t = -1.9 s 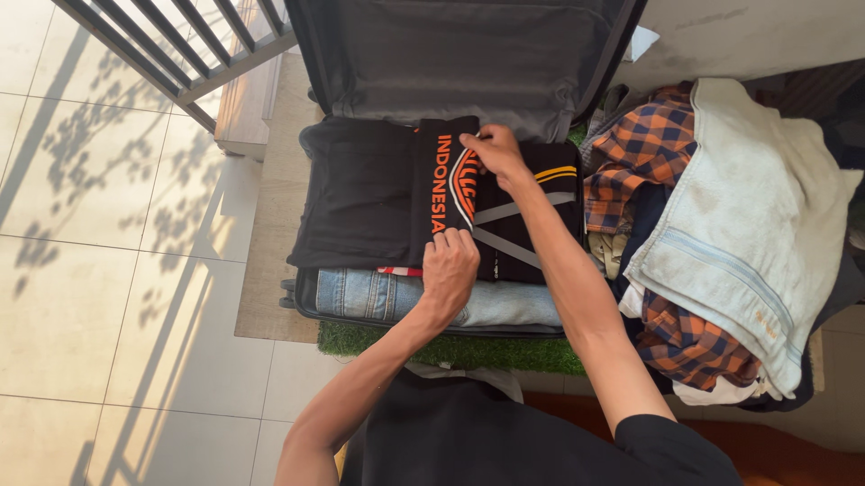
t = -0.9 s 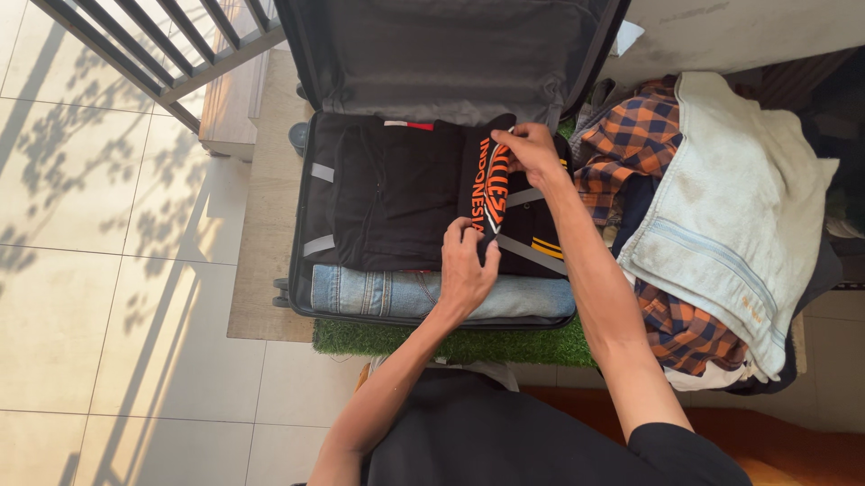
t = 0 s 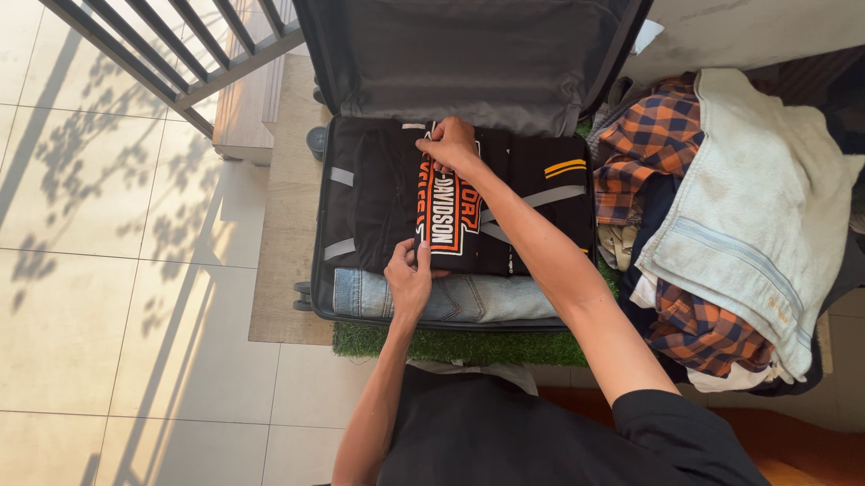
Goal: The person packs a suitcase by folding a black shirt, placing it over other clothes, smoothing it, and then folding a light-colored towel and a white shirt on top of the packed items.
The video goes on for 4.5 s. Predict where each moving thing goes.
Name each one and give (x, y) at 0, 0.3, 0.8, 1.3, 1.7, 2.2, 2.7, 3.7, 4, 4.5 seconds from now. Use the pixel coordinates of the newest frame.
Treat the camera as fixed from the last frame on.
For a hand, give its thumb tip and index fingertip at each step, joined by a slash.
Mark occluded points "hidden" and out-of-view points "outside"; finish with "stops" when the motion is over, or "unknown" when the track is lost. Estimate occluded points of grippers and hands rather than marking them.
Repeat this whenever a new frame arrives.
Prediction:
black Harley-Davidson T-shirt: (416, 197) (414, 194) (418, 196) (415, 196) (430, 198) (412, 199) (400, 202) (397, 195) (385, 188) (362, 191)
left hand: (424, 241)/(425, 238) (428, 245)/(416, 242) (427, 249)/(409, 255) (467, 249)/(447, 217) (475, 256)/(458, 224) (404, 239)/(398, 223) (392, 242)/(364, 230) (383, 220)/(374, 217) (370, 212)/(361, 201) (332, 221)/(320, 211)
right hand: (420, 142)/(433, 145) (441, 120)/(442, 116) (438, 133)/(442, 124) (467, 152)/(477, 157) (473, 150)/(480, 153) (408, 134)/(427, 128) (374, 147)/(398, 130) (394, 188)/(408, 173) (388, 183)/(402, 149) (365, 183)/(382, 156)

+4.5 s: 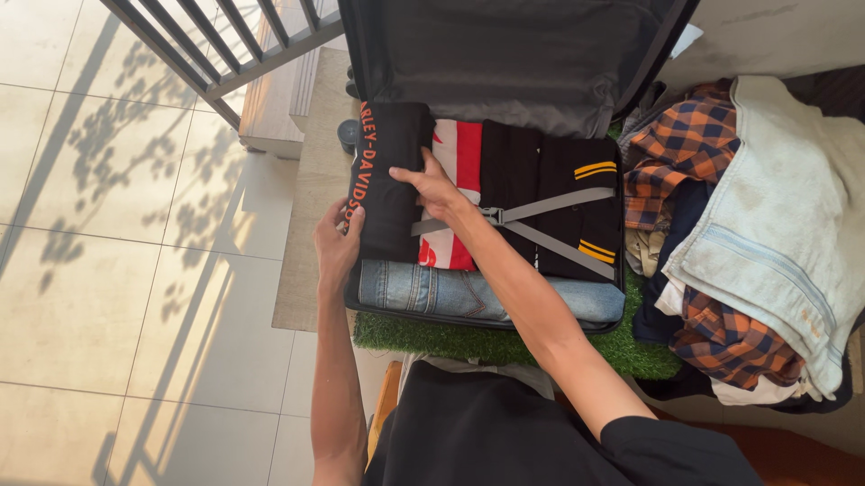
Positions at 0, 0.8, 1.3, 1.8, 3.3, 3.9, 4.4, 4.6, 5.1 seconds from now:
black Harley-Davidson T-shirt: (389, 181) (385, 175) (384, 172) (380, 177) (383, 163) (390, 170) (392, 177) (395, 185) (400, 190)
left hand: (359, 210)/(347, 199) (368, 221)/(347, 201) (363, 221)/(348, 199) (413, 190)/(368, 156) (409, 136)/(392, 101) (407, 139)/(380, 104) (414, 192)/(406, 144) (424, 193)/(408, 145) (418, 208)/(374, 170)
right hand: (392, 173)/(409, 147) (410, 85)/(438, 109) (405, 101)/(400, 106) (406, 122)/(418, 109) (415, 135)/(416, 109) (478, 145)/(475, 135) (535, 218)/(547, 190) (538, 221)/(548, 194) (543, 225)/(552, 198)

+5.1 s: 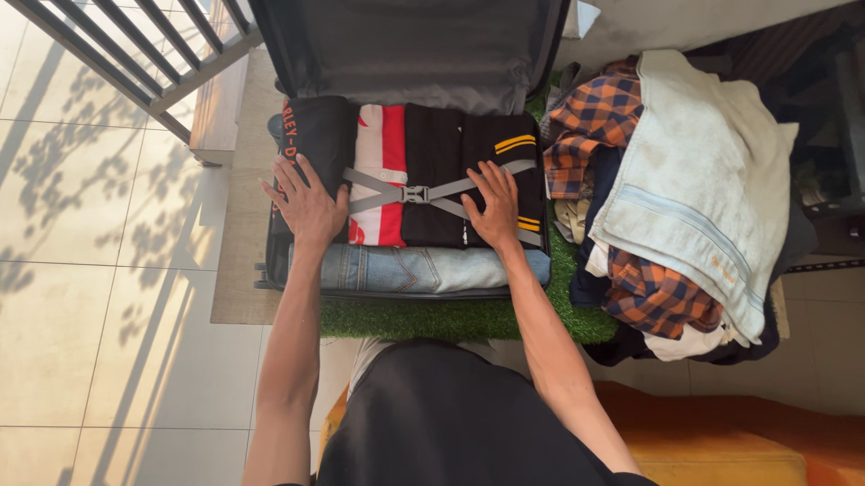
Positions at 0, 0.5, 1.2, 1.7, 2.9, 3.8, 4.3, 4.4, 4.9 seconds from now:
pale towel with blue stripe: (696, 189) (696, 189) (696, 189) (696, 189) (691, 184) (612, 209) (449, 238) stops
left hand: (344, 190)/(295, 156) (347, 163)/(298, 132) (372, 175)/(352, 137) (485, 198)/(489, 182) (504, 206)/(507, 205) (539, 167)/(545, 147) (361, 231)/(368, 206) (365, 233)/(367, 222) (388, 175)/(390, 142)
right hand: (464, 196)/(470, 170) (465, 200)/(470, 174) (475, 189)/(478, 170) (574, 193)/(593, 180) (622, 219)/(631, 203) (510, 288)/(502, 275) (635, 191)/(631, 187) (608, 190)/(613, 190) (555, 189)/(570, 190)

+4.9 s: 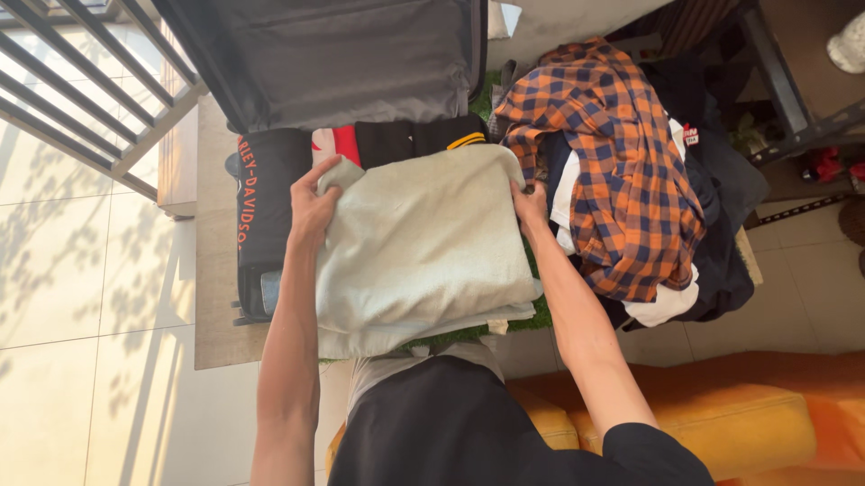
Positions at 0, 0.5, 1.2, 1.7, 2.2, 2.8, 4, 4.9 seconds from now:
pale towel with blue stripe: (422, 246) (413, 241) (419, 205) (426, 197) (419, 111) (418, 140) (444, 183) (442, 186)
left hand: (340, 191)/(337, 160) (335, 169)/(321, 146) (309, 134)/(303, 106) (302, 114)/(302, 96) outside (300, 91)/(297, 72) (339, 259)/(329, 253) (342, 237)/(330, 233)
right hand: (508, 182)/(524, 181) (514, 192)/(526, 187) (521, 90)/(533, 89) (545, 82)/(546, 81) outside (570, 70)/(562, 69) (577, 205)/(578, 197) (568, 231)/(575, 208)

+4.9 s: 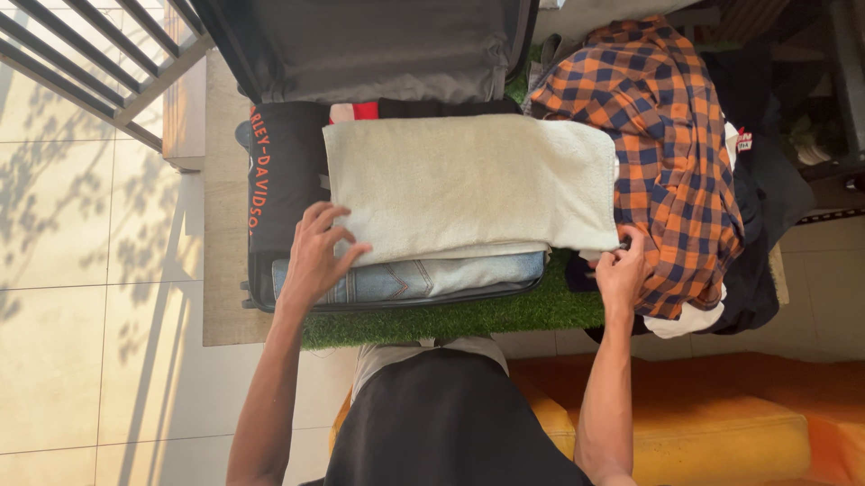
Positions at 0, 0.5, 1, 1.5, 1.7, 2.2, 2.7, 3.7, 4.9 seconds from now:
pale towel with blue stripe: (470, 186) (462, 190) (464, 180) (448, 168) (445, 165) (451, 166) (457, 168) stops
left hand: (366, 249)/(353, 244) (344, 139)/(337, 122) (347, 120)/(334, 111) (338, 114)/(320, 83) (354, 135)/(340, 100) (455, 231)/(454, 221) (462, 238)/(460, 226) (565, 219)/(585, 173) (567, 188)/(578, 176)
right hand: (604, 253)/(614, 229) (554, 117)/(552, 104) (556, 145)/(561, 134) (539, 126)/(550, 107) (552, 137)/(565, 113) (534, 234)/(538, 216) (553, 234)/(559, 226) (597, 194)/(599, 179) (621, 116)/(602, 96)

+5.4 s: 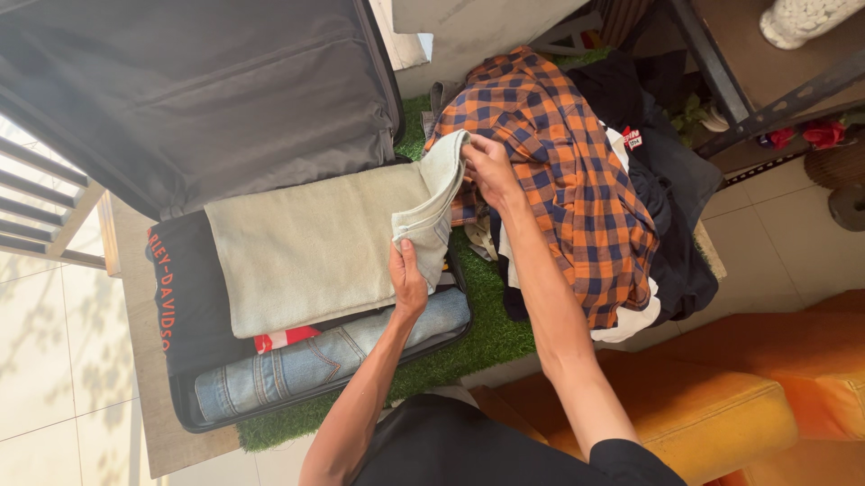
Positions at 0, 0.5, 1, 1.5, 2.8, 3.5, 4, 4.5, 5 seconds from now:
pale towel with blue stripe: (341, 243) (338, 244) (350, 244) (344, 255) (335, 257) (294, 260) stops
left hand: (405, 242)/(420, 229) (420, 248)/(434, 234) (459, 258)/(459, 259) (470, 235)/(467, 241) (346, 185)/(363, 169) (226, 227)/(245, 223) (237, 294)/(227, 262) (244, 314)/(221, 283) (287, 348)/(265, 302)
right hand: (461, 144)/(452, 130) (463, 135)/(460, 137) (491, 137)/(480, 130) (500, 218)/(494, 210) (420, 184)/(383, 165) (327, 257)/(335, 230) (346, 282)/(364, 246) (354, 268)/(369, 247) (345, 259)/(365, 234)

